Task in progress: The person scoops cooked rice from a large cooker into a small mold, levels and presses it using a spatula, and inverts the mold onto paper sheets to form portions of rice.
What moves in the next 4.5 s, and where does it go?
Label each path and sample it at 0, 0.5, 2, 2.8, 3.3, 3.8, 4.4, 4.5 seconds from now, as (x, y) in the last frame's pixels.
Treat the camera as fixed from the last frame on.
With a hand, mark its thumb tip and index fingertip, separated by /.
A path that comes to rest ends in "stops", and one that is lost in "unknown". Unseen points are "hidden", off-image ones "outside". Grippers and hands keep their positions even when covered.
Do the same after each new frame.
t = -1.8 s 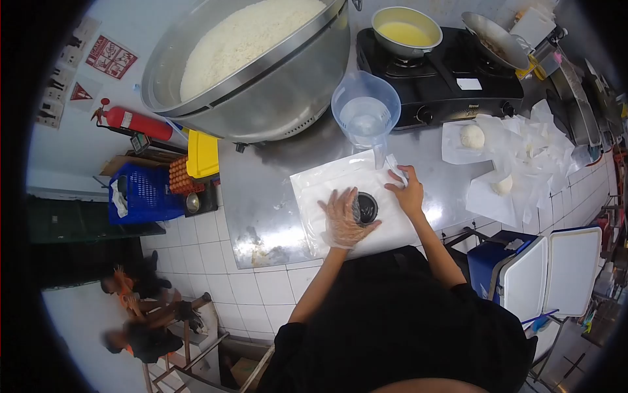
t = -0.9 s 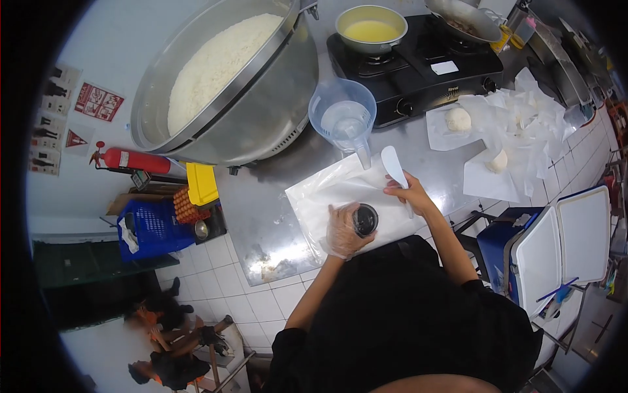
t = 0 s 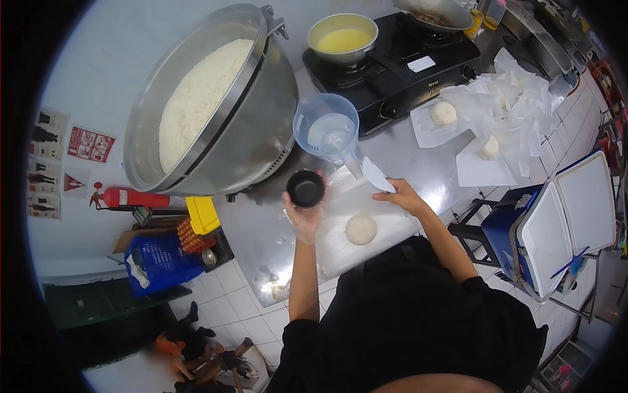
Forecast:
small black rice mold: (305, 189) (301, 190) (395, 185) (350, 197) (326, 202) (351, 209) (178, 229) (124, 176)
white plastic rice spatula: (377, 177) (399, 174) (420, 194) (427, 150) (455, 94) (430, 177) (405, 186) (411, 176)
white paper sheet: (363, 220) (370, 216) (376, 219) (410, 193) (431, 133) (426, 139) stops
molded rice portion: (361, 229) (361, 229) (372, 229) (405, 200) (431, 130) stops
left hand: (283, 194)/(306, 175) (278, 194)/(301, 177) (389, 168)/(400, 166) (342, 195)/(332, 176) (316, 206)/(307, 192) (338, 215)/(331, 201) (139, 230)/(143, 208) (92, 191)/(95, 169)
right hand: (374, 197)/(372, 189) (392, 193)/(394, 187) (403, 214)/(407, 199) (429, 157)/(427, 151) (453, 108)/(456, 99) (428, 187)/(432, 187) (413, 194)/(417, 189) (420, 182)/(424, 178)

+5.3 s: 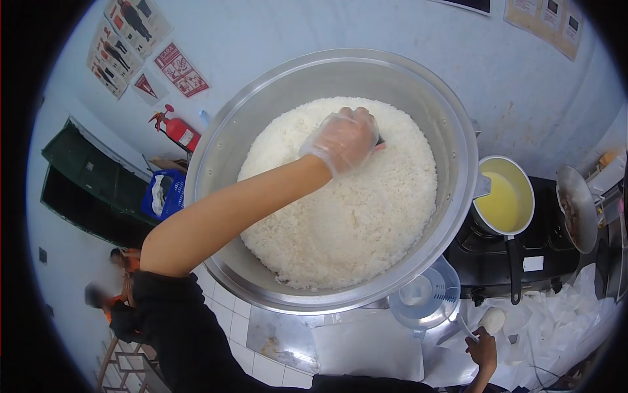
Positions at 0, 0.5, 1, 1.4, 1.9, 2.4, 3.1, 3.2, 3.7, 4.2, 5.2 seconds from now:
small black rice mold: (378, 140) (389, 195) (383, 213) (288, 177) (267, 150) (220, 152) (239, 118) (235, 112) (243, 129) (163, 240) (377, 367)
white plastic rice spatula: (467, 328) (472, 327) (488, 329) (513, 296) (282, 189) (259, 141) (333, 127) (375, 97) (265, 166) (416, 95) (433, 331)
molded rice portion: hidden hidden (368, 257) (206, 269) (155, 265) (106, 287) (126, 197) (130, 182) (131, 216) hidden hidden
left hand: (380, 149)/(353, 132) (399, 203)/(371, 194) (396, 218)/(377, 200) (242, 127)/(299, 149) (232, 122)/(286, 124) (182, 98)/(261, 87) (213, 74)/(261, 85) (212, 87)/(250, 80) (243, 150)/(251, 80) (131, 231)/(188, 218) (382, 377)/(376, 357)
right hand: (468, 340)/(473, 337) (473, 337)/(479, 333) (487, 339)/(494, 335) (538, 297)/(549, 270) (302, 180)/(297, 115) (284, 115)/(281, 59) (342, 103)/(296, 66) (392, 72)/(373, 11) (275, 136)/(226, 112) (440, 90)/(454, 44) (414, 343)/(426, 338)

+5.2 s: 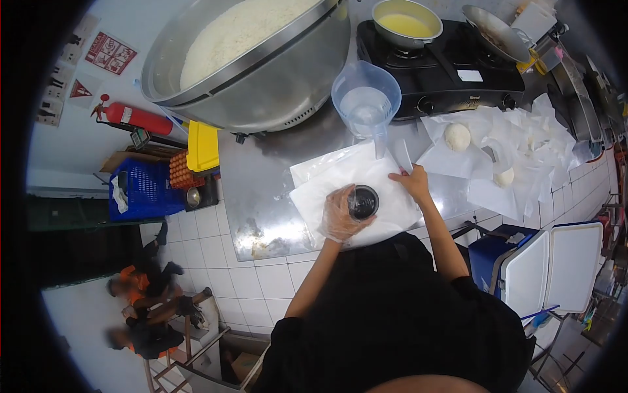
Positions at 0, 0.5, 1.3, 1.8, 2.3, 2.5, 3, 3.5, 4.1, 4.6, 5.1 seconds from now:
small black rice mold: (362, 201) (357, 197) (287, 184) (282, 180) (282, 179) (281, 180) (281, 180) (285, 180) (284, 180) (201, 181) (229, 4)
white plastic rice spatula: (403, 157) (396, 162) (395, 169) (540, 265) (540, 348) (545, 319) (388, 152) (391, 150) (439, 137) (496, 139) (502, 95)
white paper sheet: (353, 203) (351, 204) (358, 196) (353, 201) (353, 201) (353, 201) (350, 197) (354, 195) (410, 165) (444, 151) (434, 146)
molded rice portion: hidden hidden (352, 203) (352, 203) (352, 203) (352, 203) (352, 203) (353, 199) (404, 165) (441, 142) (441, 144)
left hand: (374, 216)/(355, 186) (371, 210)/(344, 183) (298, 189)/(271, 185) (292, 185)/(266, 180) (290, 182)/(266, 178) (290, 182)/(266, 178) (291, 187)/(272, 181) (288, 187)/(274, 180) (281, 187)/(272, 179) (181, 205)/(189, 177) outside
right hand: (390, 175)/(401, 169) (396, 174)/(400, 171) (393, 182)/(395, 170) (502, 318)/(407, 311) (493, 390)/outside (514, 364)/outside (378, 173)/(394, 154) (374, 166)/(382, 167) (440, 156)/(444, 144) (485, 143)/(494, 145) (494, 96)/(496, 97)

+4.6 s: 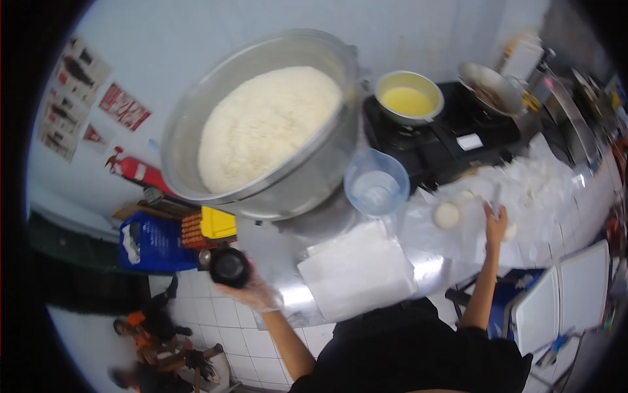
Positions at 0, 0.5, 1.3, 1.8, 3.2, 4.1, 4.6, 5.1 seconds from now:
small black rice mold: (230, 267) (244, 93) (305, 130) (303, 137) (210, 85) (204, 77) (203, 73) (209, 79)
white plastic rice spatula: (496, 199) (500, 160) (506, 156) (515, 149) (228, 67) (257, 35) (235, 53) (222, 63)
molded rice portion: hidden hidden hidden (305, 131) (209, 93) (206, 78) (206, 73) (210, 77)
left hand: (213, 290)/(216, 262) (243, 80)/(224, 83) (315, 123)/(292, 122) (303, 109)/(289, 120) (204, 39)/(225, 55) (182, 49)/(221, 49) (187, 50)/(210, 53) (190, 51)/(216, 56)
right hand: (487, 206)/(495, 206) (493, 163)/(494, 162) (495, 158)/(498, 158) (502, 155)/(506, 150) (239, 54)/(231, 22) (274, 27)/(248, 2) (254, 44)/(236, 17) (248, 40)/(215, 33)

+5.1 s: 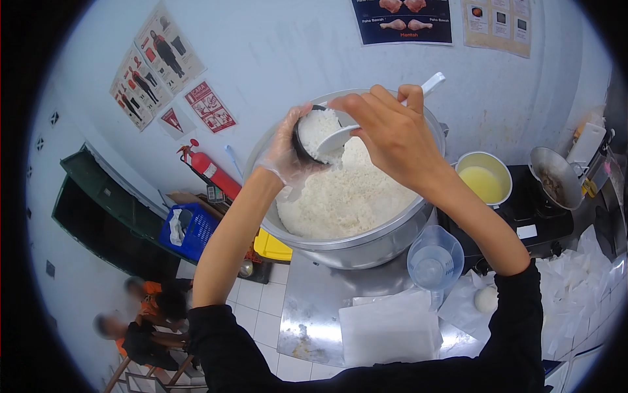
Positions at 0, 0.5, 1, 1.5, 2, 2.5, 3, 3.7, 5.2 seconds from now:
small black rice mold: (318, 136) (322, 134) (373, 193) (375, 188) (383, 176) (374, 165) (377, 192) (322, 153) (228, 263)
white plastic rice spatula: (341, 138) (383, 107) (397, 139) (451, 116) (498, 124) (471, 126) (480, 114) (395, 149) (305, 225)
molded rice portion: (319, 134) (323, 132) hidden hidden hidden (378, 191) (379, 208) (341, 154) (245, 215)
left hand: (304, 102)/(326, 111) (309, 103)/(332, 114) (293, 118)/(294, 121) (364, 202)/(381, 174) (371, 197)/(388, 171) (369, 186)/(367, 166) (370, 200)/(367, 192) (317, 142)/(323, 139) (248, 244)/(237, 233)
right hand: (367, 120)/(341, 107) (338, 158)/(322, 159) (408, 116)/(376, 97) (467, 113)/(452, 72) (512, 127)/(516, 84) (483, 126)/(482, 86) (494, 116)/(495, 79) (407, 146)/(403, 112) (319, 227)/(316, 186)

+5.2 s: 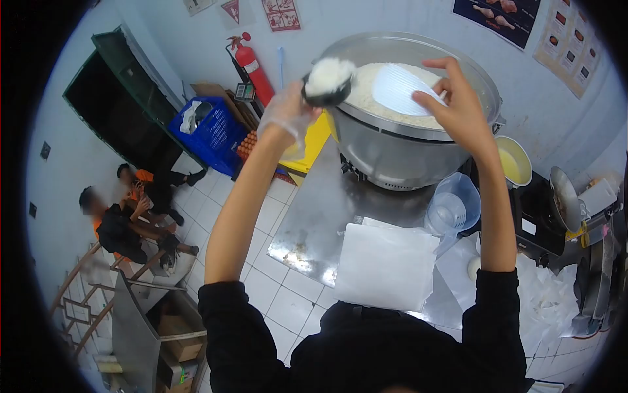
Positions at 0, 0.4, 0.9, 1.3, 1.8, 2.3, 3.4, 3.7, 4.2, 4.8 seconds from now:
small black rice mold: (327, 88) (382, 64) (348, 84) (316, 232) (316, 239) stops
white plastic rice spatula: (405, 90) (455, 54) (475, 59) (381, 222) (322, 231) (317, 234) (327, 235) (338, 235) (329, 228) (321, 240)
molded rice portion: (330, 76) (388, 57) (351, 75) (318, 230) (315, 237) (311, 236) (315, 243) (317, 241) (316, 244) hidden
left hand: (317, 105)/(307, 93) (363, 42)/(363, 50) (320, 69)/(331, 78) (300, 232)/(301, 228) (302, 243)/(305, 242) (303, 242)/(302, 240) stops
right hand: (419, 95)/(429, 65) (459, 56)/(474, 38) (482, 67)/(497, 58) (386, 226)/(388, 219) (325, 237)/(329, 227) (321, 237)/(328, 221) (331, 234)/(329, 216) (342, 236)/(338, 214) (333, 231)/(341, 206) (323, 243)/(333, 216)

